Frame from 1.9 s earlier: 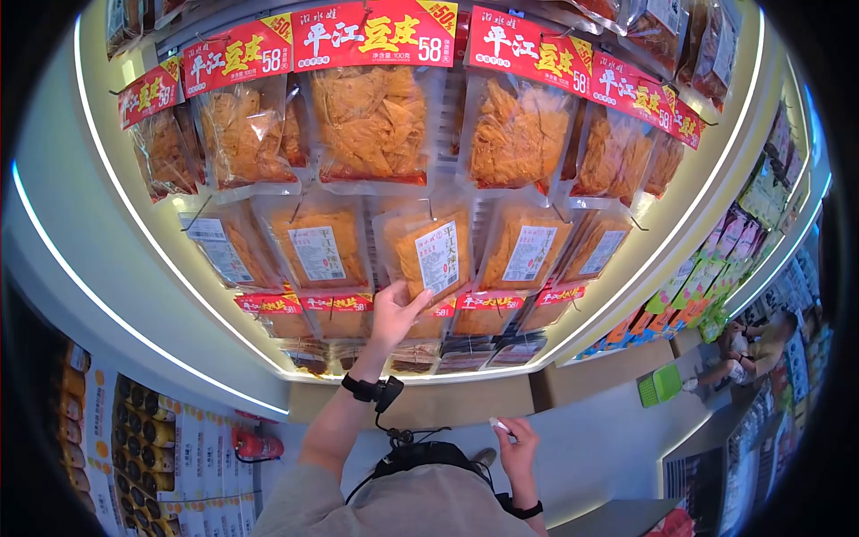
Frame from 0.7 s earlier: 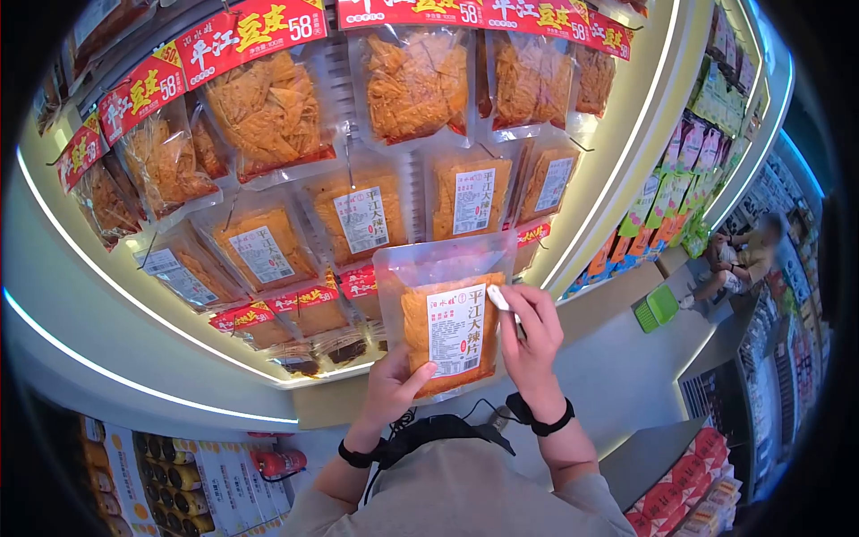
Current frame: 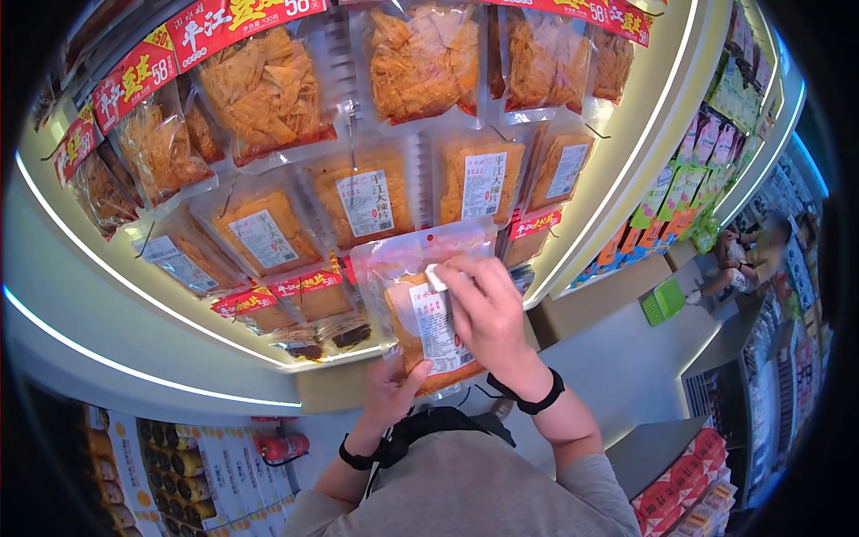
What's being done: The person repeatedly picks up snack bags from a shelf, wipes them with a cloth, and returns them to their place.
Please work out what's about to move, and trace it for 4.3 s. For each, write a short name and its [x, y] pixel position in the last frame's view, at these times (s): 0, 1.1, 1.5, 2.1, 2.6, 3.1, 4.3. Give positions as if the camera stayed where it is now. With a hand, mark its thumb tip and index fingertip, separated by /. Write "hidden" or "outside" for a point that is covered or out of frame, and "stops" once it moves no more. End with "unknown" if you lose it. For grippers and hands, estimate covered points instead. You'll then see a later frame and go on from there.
small white folded cloth: [436, 278] [438, 338] [476, 336] [522, 363] [510, 360] [511, 359] [497, 352]
clear snack bag with white label: [429, 311] [387, 296] [378, 287] [381, 253] [377, 249] [370, 215] [364, 205]
left hand: [428, 363]/[424, 355] [394, 349]/[386, 331] [382, 342]/[374, 319] [379, 304]/[373, 282] [374, 299]/[365, 273] [367, 249]/[353, 232] [260, 263]/[226, 256]
right hand: [452, 298]/[441, 273] [452, 349]/[444, 328] [486, 346]/[482, 330] [525, 366]/[526, 359] [514, 363]/[514, 356] [515, 362]/[515, 355] [499, 356]/[499, 349]

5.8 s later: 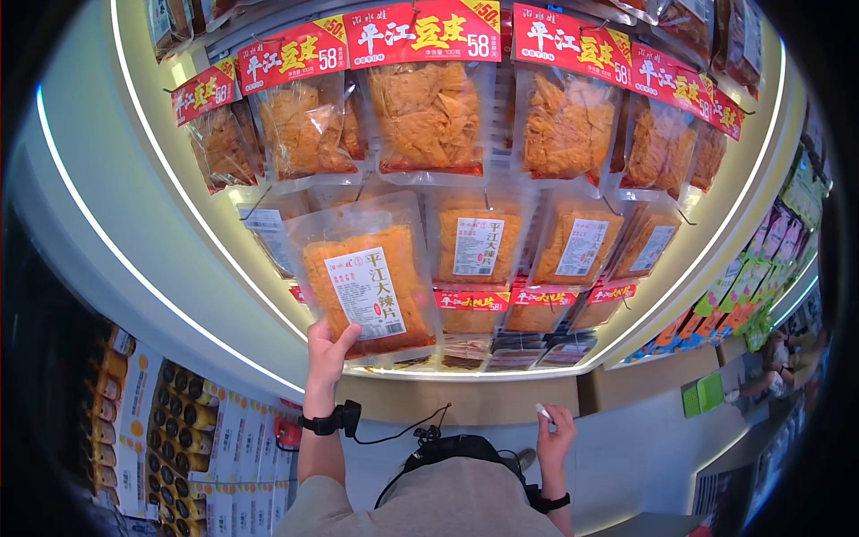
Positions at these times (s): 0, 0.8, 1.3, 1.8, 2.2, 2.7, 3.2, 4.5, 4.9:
small white folded cloth: [542, 411] [581, 397] [575, 391] [575, 353] [551, 325] [531, 345] [490, 393] [561, 423] [562, 422]
clear snack bag with white label: [362, 282] [502, 348] [514, 350] [533, 363] [525, 364] [516, 362] [496, 339] [428, 365] [386, 300]
left hand: [356, 326]/[356, 308] [473, 382]/[465, 376] [484, 388]/[480, 374] [500, 399]/[496, 371] [496, 405]/[490, 375] [491, 406]/[486, 380] [474, 388]/[465, 362] [419, 409]/[397, 383] [380, 347]/[360, 323]
right hand: [544, 415]/[546, 407] [580, 401]/[585, 392] [573, 396]/[580, 386] [577, 362]/[583, 349] [554, 342]/[555, 322] [539, 359]/[541, 339] [505, 402]/[504, 386] [563, 426]/[564, 418] [563, 424]/[566, 418]

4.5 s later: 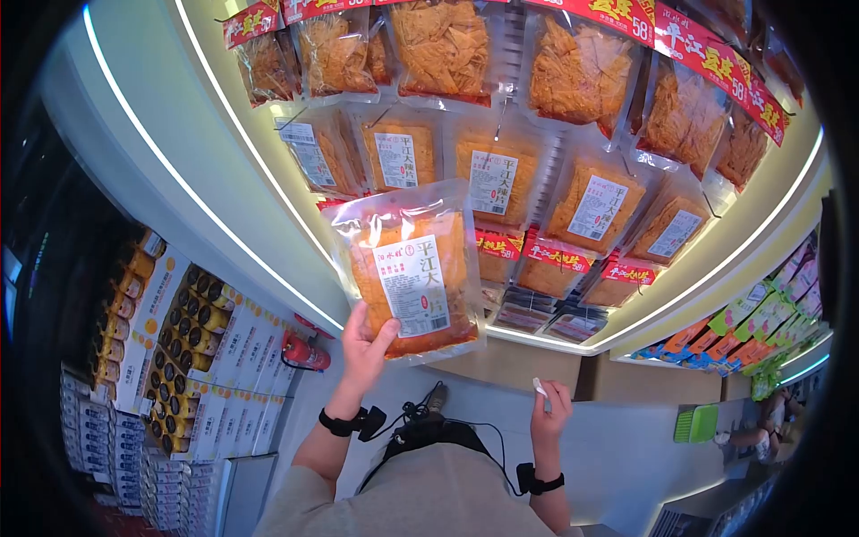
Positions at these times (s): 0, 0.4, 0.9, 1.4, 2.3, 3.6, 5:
small white folded cloth: [540, 387] [542, 387] [503, 359] [485, 368] [479, 374] [501, 374] [541, 385]
clear snack bag with white label: [408, 275] [387, 211] [377, 195] [384, 193] [396, 158] stops
snack bag with red header: [494, 258] [494, 258] [494, 258] [494, 258] [494, 258] [494, 258] [473, 281]
left hand: [394, 321]/[381, 291] [375, 255]/[363, 231] [361, 226]/[356, 203] [364, 222]/[365, 198] [372, 248]/[367, 228] [456, 270]/[447, 237] [453, 308]/[456, 300]
right hand: [541, 391]/[543, 383] [542, 391]/[547, 384] [504, 362]/[507, 354] [486, 373]/[489, 365] [480, 377]/[483, 371] [501, 379]/[506, 374] [541, 388]/[545, 382]

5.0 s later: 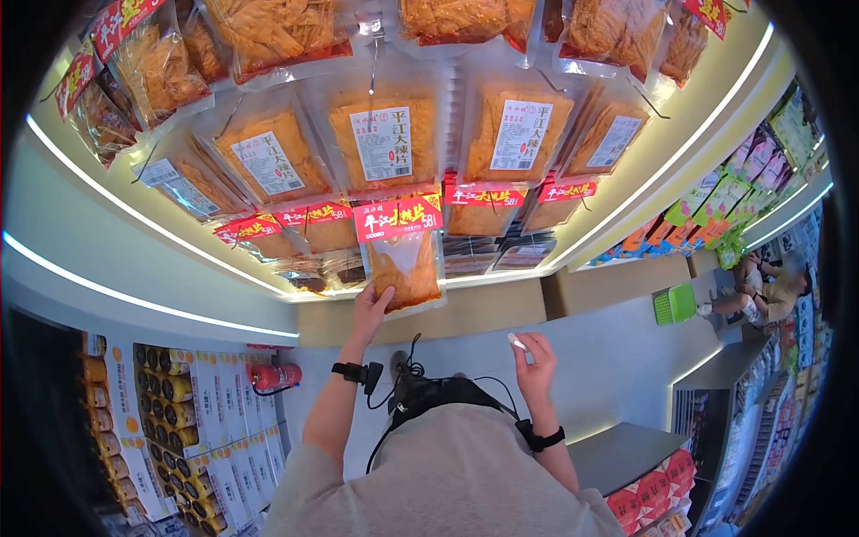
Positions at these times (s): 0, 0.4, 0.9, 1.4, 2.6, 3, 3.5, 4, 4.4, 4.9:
small white folded cloth: [515, 341] [536, 351] [547, 353] [547, 354] [551, 314] [502, 334] [472, 298] [379, 335] [403, 338] [492, 339]
snack bag with red header: [401, 252] [410, 257] [409, 257] [402, 251] [520, 314] [531, 311] [436, 275] [367, 254] [389, 267] [400, 283]
left hand: [392, 289]/[391, 279] [394, 291]/[393, 279] [390, 290]/[389, 278] [388, 282]/[386, 269] [473, 357]/[466, 323] [479, 361]/[468, 322] [413, 329]/[389, 284] [364, 311]/[356, 279] [386, 320]/[387, 292] [369, 315]/[373, 289]
right hand: [516, 344]/[519, 336] [536, 354]/[539, 348] [547, 355]/[551, 348] [547, 357]/[549, 350] [559, 324]/[565, 308] [515, 341]/[514, 327] [477, 317]/[475, 299] [395, 347]/[386, 327] [416, 347]/[406, 330] [492, 343]/[494, 335]

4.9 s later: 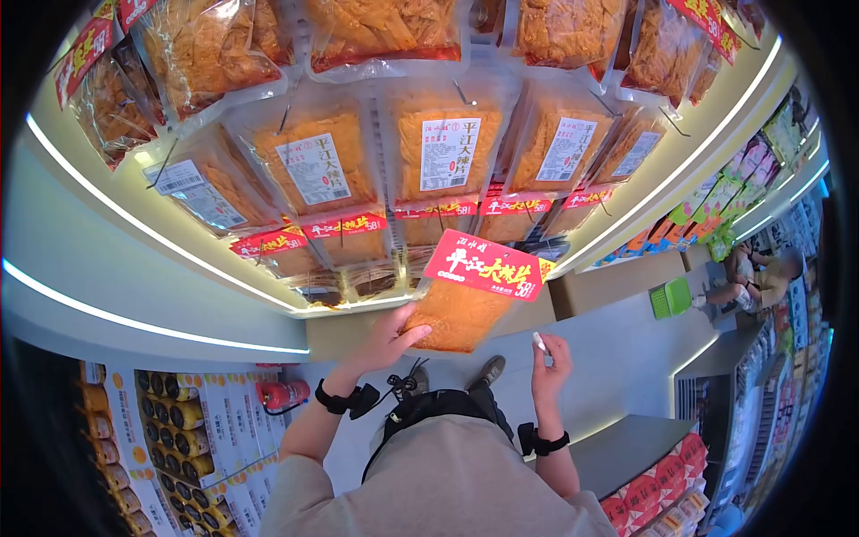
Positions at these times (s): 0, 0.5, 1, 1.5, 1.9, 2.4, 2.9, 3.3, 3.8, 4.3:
small white folded cloth: [538, 341] [532, 363] [530, 361] [522, 355] [525, 354] [517, 346] [550, 343] [598, 314] [607, 297] [609, 294]
snack bag with red header: [472, 294] [441, 283] [442, 282] [436, 250] [433, 232] stops
snack bag with red header: [511, 219] [511, 219] [511, 219] [511, 219] [511, 219] [511, 219] [511, 219] [511, 219] [527, 225] [533, 240]
left hand: [425, 329]/[423, 302] [421, 309]/[423, 294] [424, 308]/[426, 292] [421, 275]/[421, 262] [419, 269]/[415, 261] [429, 300]/[426, 290] [480, 261]/[476, 233] [491, 238]/[474, 216] [516, 250]/[509, 251] [515, 274]/[510, 266]
right hand: [538, 345]/[541, 337] [533, 368]/[535, 359] [529, 365]/[532, 358] [522, 358]/[525, 351] [526, 356]/[529, 349] [518, 349]/[521, 341] [549, 346]/[553, 339] [598, 316]/[601, 309] [606, 298]/[608, 292] [608, 296]/[610, 289]

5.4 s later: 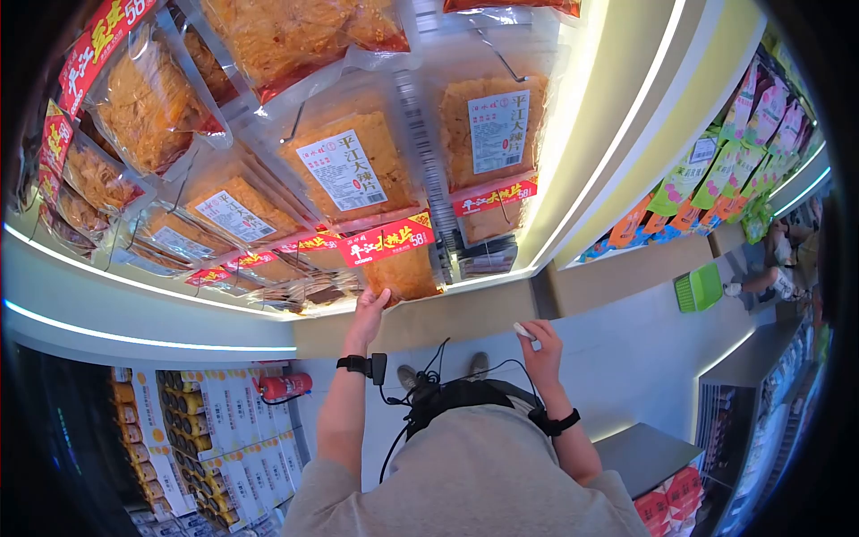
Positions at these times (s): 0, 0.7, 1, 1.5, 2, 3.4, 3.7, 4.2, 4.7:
small white folded cloth: [522, 330] [513, 325] [513, 325] [497, 325] [373, 347] [268, 413] [235, 423] [260, 414] [288, 408]
snack bag with red header: [395, 260] [397, 284] [402, 291] [407, 305] [388, 338] [292, 413] [295, 409] [289, 408] [285, 409]
left hand: [388, 290]/[390, 280] [391, 319]/[391, 310] [392, 324]/[393, 314] [392, 339]/[392, 321] [382, 379]/[362, 338] [296, 438]/[279, 403] [297, 439]/[285, 405] [296, 437]/[285, 406] [290, 434]/[279, 406]
right hand: [522, 333]/[523, 325] [514, 328]/[515, 319] [514, 329]/[515, 320] [500, 331]/[500, 319] [395, 354]/[374, 345] [283, 418]/[260, 414] [257, 430]/[233, 426] [277, 421]/[256, 415] [305, 415]/[285, 410]

